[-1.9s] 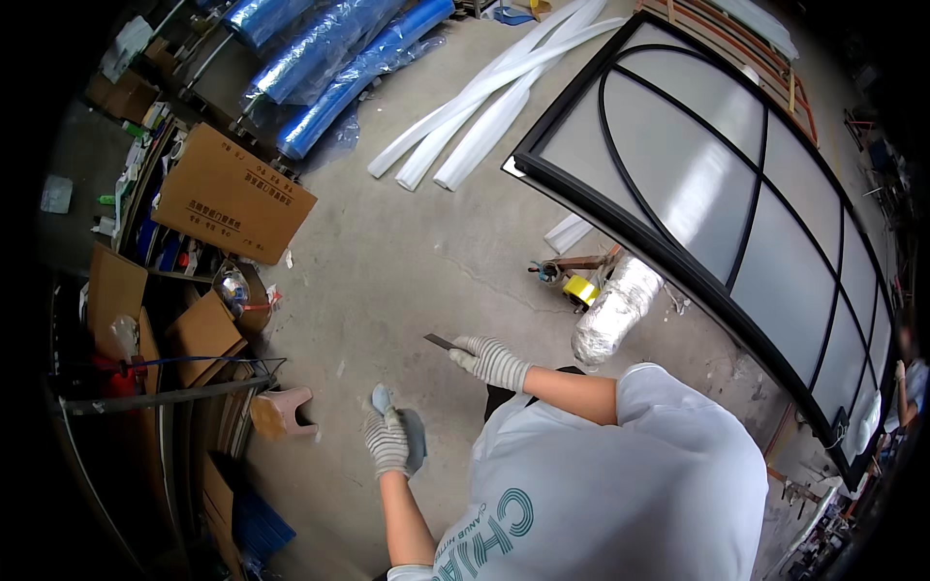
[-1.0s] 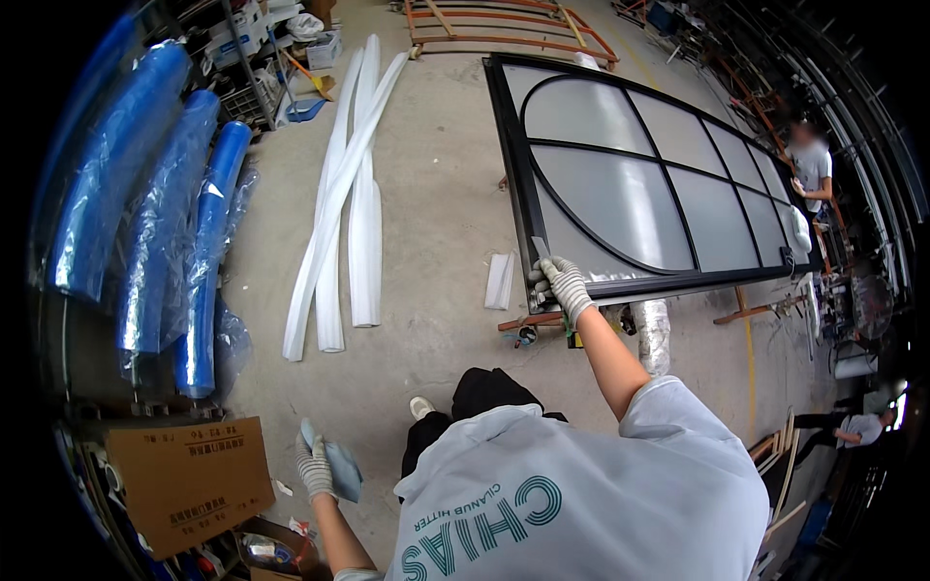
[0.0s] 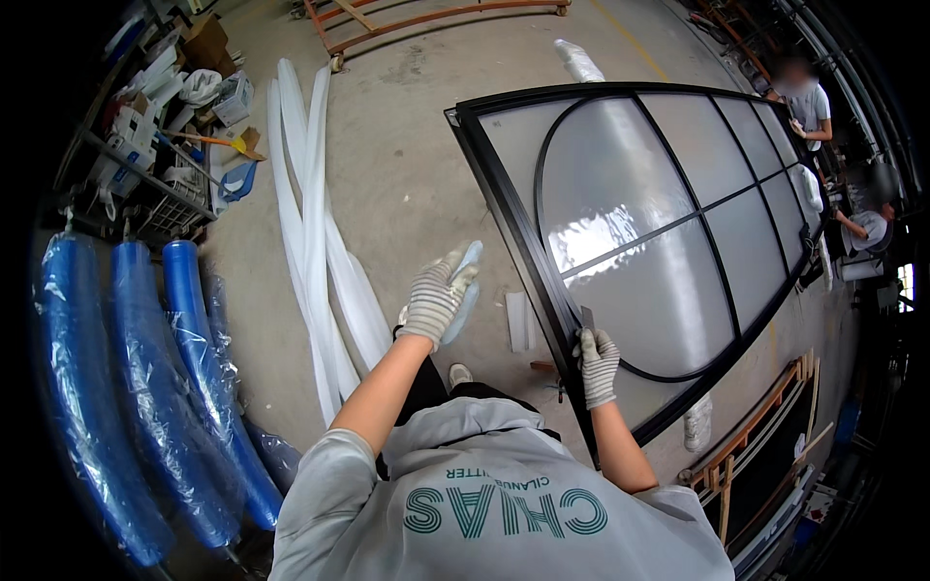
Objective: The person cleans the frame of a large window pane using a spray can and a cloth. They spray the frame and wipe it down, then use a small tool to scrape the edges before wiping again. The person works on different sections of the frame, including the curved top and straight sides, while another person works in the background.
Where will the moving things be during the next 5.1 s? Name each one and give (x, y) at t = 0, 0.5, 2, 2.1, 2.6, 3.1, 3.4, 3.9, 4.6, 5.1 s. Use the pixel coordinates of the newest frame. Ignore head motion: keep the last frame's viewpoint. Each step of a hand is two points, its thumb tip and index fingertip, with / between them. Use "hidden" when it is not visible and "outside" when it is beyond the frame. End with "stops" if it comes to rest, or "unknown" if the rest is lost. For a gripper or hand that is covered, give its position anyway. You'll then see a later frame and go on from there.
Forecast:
light blue cloth: (462, 295) (416, 144) (532, 96) (522, 99) (524, 102) (543, 90) (550, 93) (489, 37) (555, 23) (611, 41)
small metal scraper blade: (587, 318) (587, 255) (524, 134) (526, 130) (530, 137) (532, 123) (541, 134) (555, 33) (672, 121) (666, 66)
left hand: (474, 268)/(465, 242) (478, 132)/(476, 126) (567, 97)/(585, 102) (563, 116)/(577, 128) (563, 123)/(579, 121) (581, 114)/(596, 110) (573, 112)/(587, 119) (525, 41)/(521, 51) (578, 29)/(578, 33) (631, 53)/(633, 61)
right hand: (585, 329)/(577, 338) (585, 277)/(577, 284) (506, 169)/(503, 176) (508, 165)/(505, 172) (512, 169)/(509, 179) (508, 157)/(505, 165) (521, 166)/(514, 173) (542, 59)/(540, 69) (657, 140)/(653, 149) (645, 83)/(641, 88)

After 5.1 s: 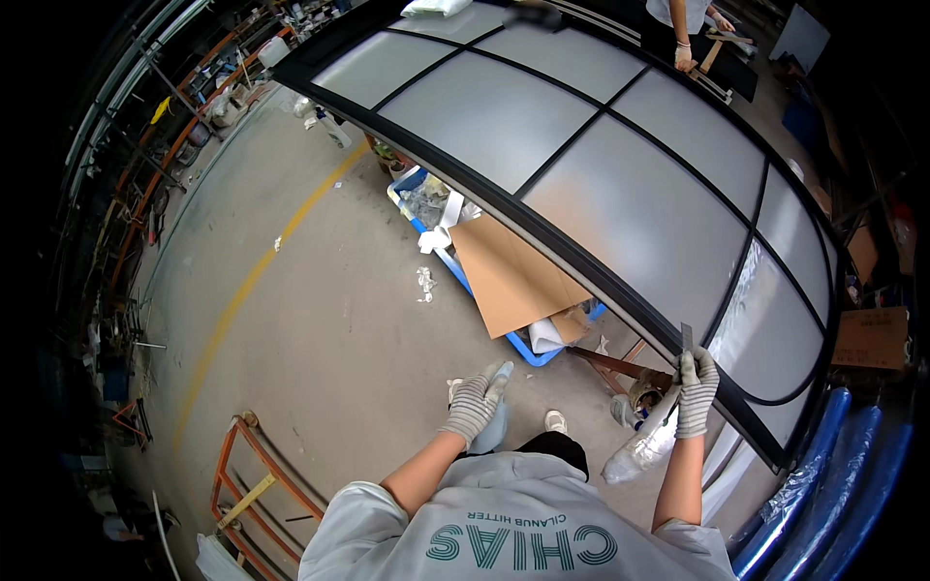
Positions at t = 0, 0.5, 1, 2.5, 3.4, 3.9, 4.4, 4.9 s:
light blue cloth: (493, 418) (430, 222) (555, 261) (393, 217) (385, 134) (390, 131) (395, 128) (381, 126)
green spray can: hidden hidden hidden hidden (374, 142) (379, 148) (384, 154) (348, 198)
small metal scraper blade: (687, 337) (537, 401) hidden (643, 218) stops
left hand: (499, 377)/(493, 363) (446, 187)/(446, 167) (608, 287)/(620, 273) (375, 192)/(390, 196) (378, 156)/(377, 149) (392, 154)/(391, 143) (388, 165)/(379, 153) (350, 212)/(342, 198)
right hand: (686, 352)/(682, 352) (545, 413)/(536, 415) (626, 349)/(619, 348) (399, 205)/(402, 181) (396, 100)/(415, 98) (402, 95)/(422, 95) (401, 101)/(421, 95) (394, 106)/(407, 100)

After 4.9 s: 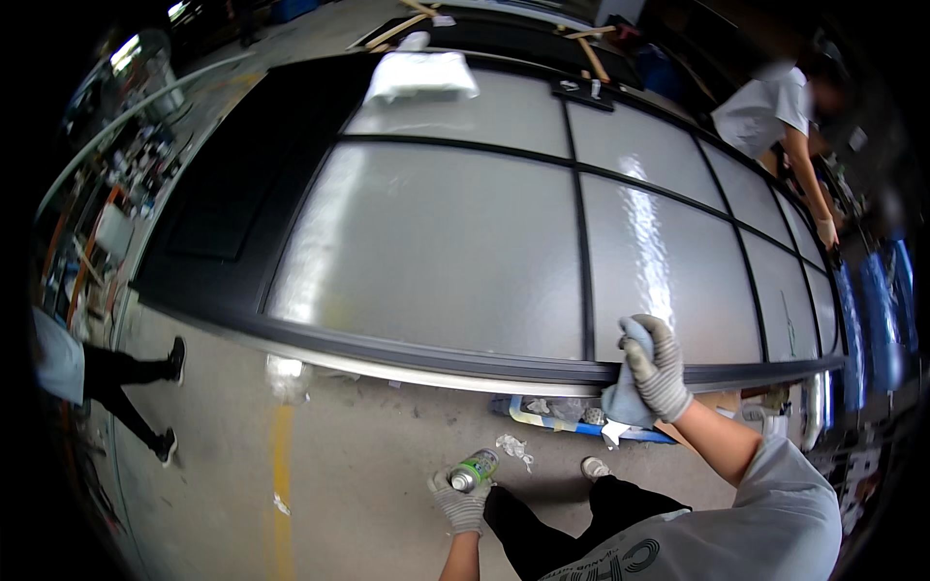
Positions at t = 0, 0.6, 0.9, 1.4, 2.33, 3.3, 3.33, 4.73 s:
light blue cloth: (628, 386) (649, 527) (719, 524) (761, 387) (771, 451) (753, 444) (752, 447) (794, 443)
green spray can: (474, 469) (713, 501) (802, 479) (797, 437) (814, 407) (819, 410) (818, 410) (822, 397)
small metal scraper blade: (781, 313) (781, 313) (780, 312) (780, 309) (785, 420) (767, 409) (765, 410) hidden
green plastic scrap: (789, 327) (789, 327) (789, 327) (787, 332) (790, 424) (766, 415) (765, 416) (775, 417)
left hand: (486, 480)/(450, 470) (713, 506)/(721, 477) (793, 506)/(808, 456) (809, 437)/(803, 394) (822, 412)/(819, 377) (827, 419)/(820, 384) (825, 419)/(819, 384) (821, 418)/(825, 370)
right hand: (628, 343)/(630, 322) (671, 475)/(649, 475) (738, 467)/(725, 469) (777, 340)/(771, 337) (778, 430)/(778, 425) (758, 423)/(756, 421) (758, 424)/(755, 423) (807, 419)/(799, 412)

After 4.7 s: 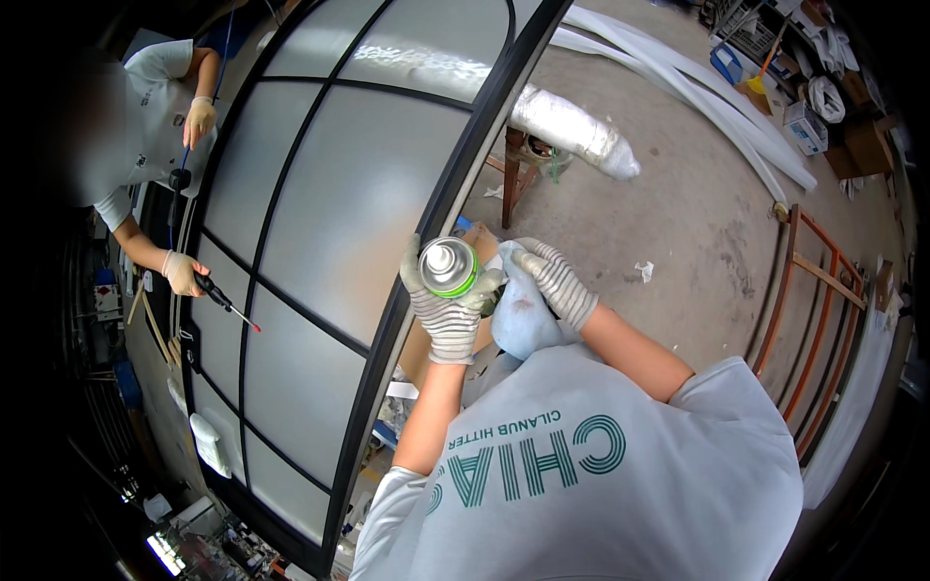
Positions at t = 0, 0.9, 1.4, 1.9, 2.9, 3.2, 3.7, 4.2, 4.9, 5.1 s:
light blue cloth: (522, 312) (524, 309) (537, 310) (539, 311) (450, 301) (429, 322) (431, 353) (417, 375) (471, 331) (376, 459)
green spray can: (455, 273) (487, 302) (496, 296) (495, 301) (362, 380) (353, 420) (373, 453) (378, 485) (340, 505) (341, 506)
left hand: (502, 274)/(414, 238) (509, 312)/(478, 268) (521, 309)/(494, 262) (523, 318)/(496, 265) (364, 373)/(296, 369) (349, 419)/(296, 415) (367, 453)/(319, 456) (371, 479)/(327, 484) (340, 499)/(299, 496) (341, 502)/(298, 494)
right hand: (512, 254)/(498, 249) (509, 278)/(497, 261) (525, 275)/(510, 255) (520, 272)/(503, 262) (416, 263)/(420, 258) (421, 282)/(415, 277) (408, 305)/(404, 301) (396, 338)/(386, 331) (400, 305)/(403, 293) (364, 431)/(358, 420)

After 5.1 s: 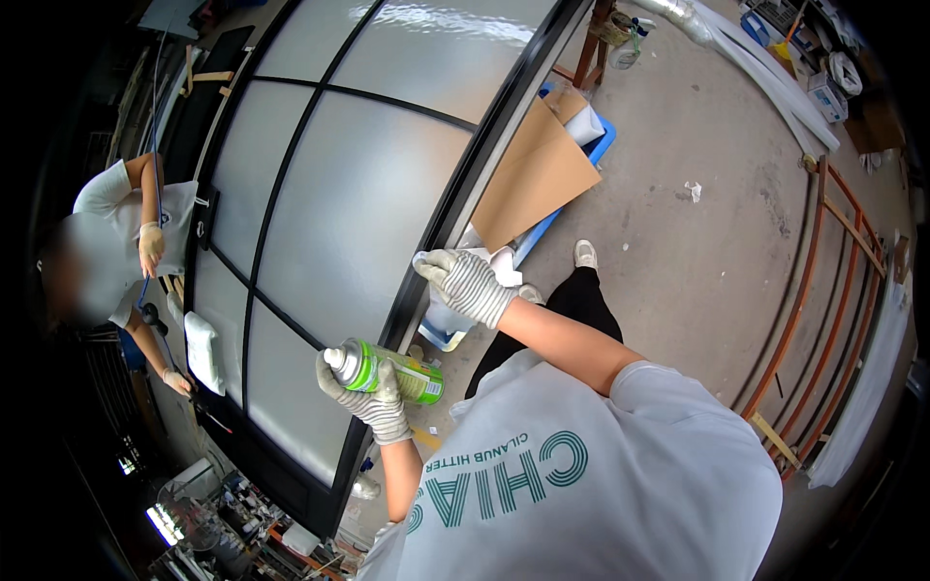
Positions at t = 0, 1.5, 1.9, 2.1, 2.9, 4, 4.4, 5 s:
light blue cloth: (443, 309) (456, 332) (434, 362) (532, 198) (464, 331) (512, 235) (536, 161) (488, 112)
green spray can: (387, 373) (372, 380) (362, 388) (359, 398) (312, 310) stops
left hand: (389, 364)/(319, 358) (381, 373)/(317, 371) (370, 382)/(309, 382) (366, 389)/(309, 391) (337, 320)/(269, 343) (456, 326)/(465, 325) (421, 358)/(436, 350) (357, 382)/(375, 373)
right hand: (434, 263)/(427, 247) (427, 292)/(421, 281) (421, 313)/(413, 309) (465, 212)/(461, 206) (441, 281)/(434, 273) (492, 195)/(485, 174) (471, 167)/(471, 160) (447, 104)/(436, 100)

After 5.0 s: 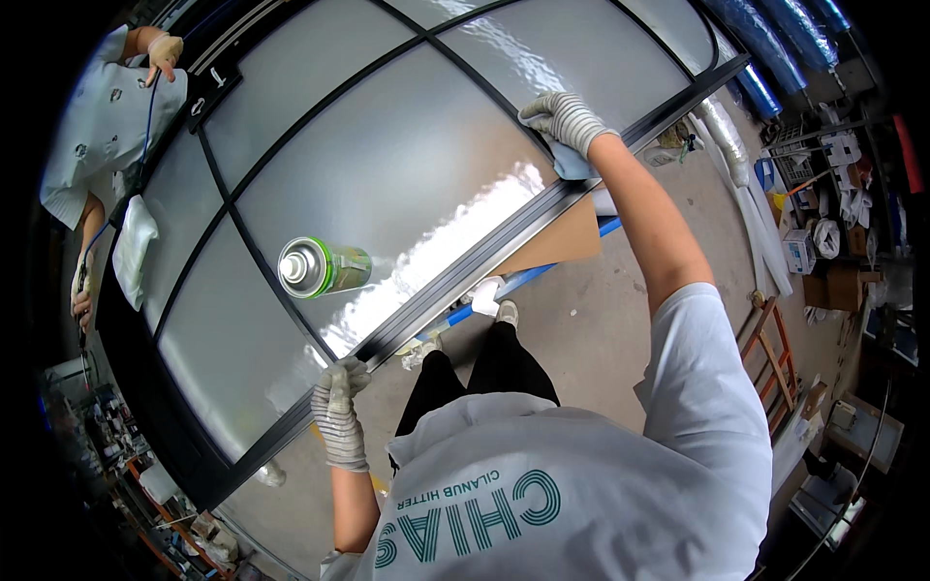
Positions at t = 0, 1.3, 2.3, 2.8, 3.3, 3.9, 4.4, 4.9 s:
light blue cloth: (568, 157) (463, 312) (422, 377) (508, 378) (560, 375) (556, 366) (537, 338) (475, 330)
green spray can: (325, 267) (325, 267) (325, 267) (369, 265) (536, 329) (530, 328) (432, 333) (302, 289)
left hand: (337, 368)/(353, 361) (263, 370)/(276, 355) (345, 265)/(247, 258) (396, 268)/(331, 234) (544, 343)/(561, 305) (538, 329)/(557, 300) (463, 345)/(367, 272) (329, 285)/(238, 279)
right hand: (537, 128)/(528, 118) (449, 283)/(448, 268) (397, 348)/(390, 335) (534, 306)/(511, 296) (590, 314)/(577, 301) (580, 308)/(566, 297) (543, 286)/(540, 275) (446, 293)/(441, 284)

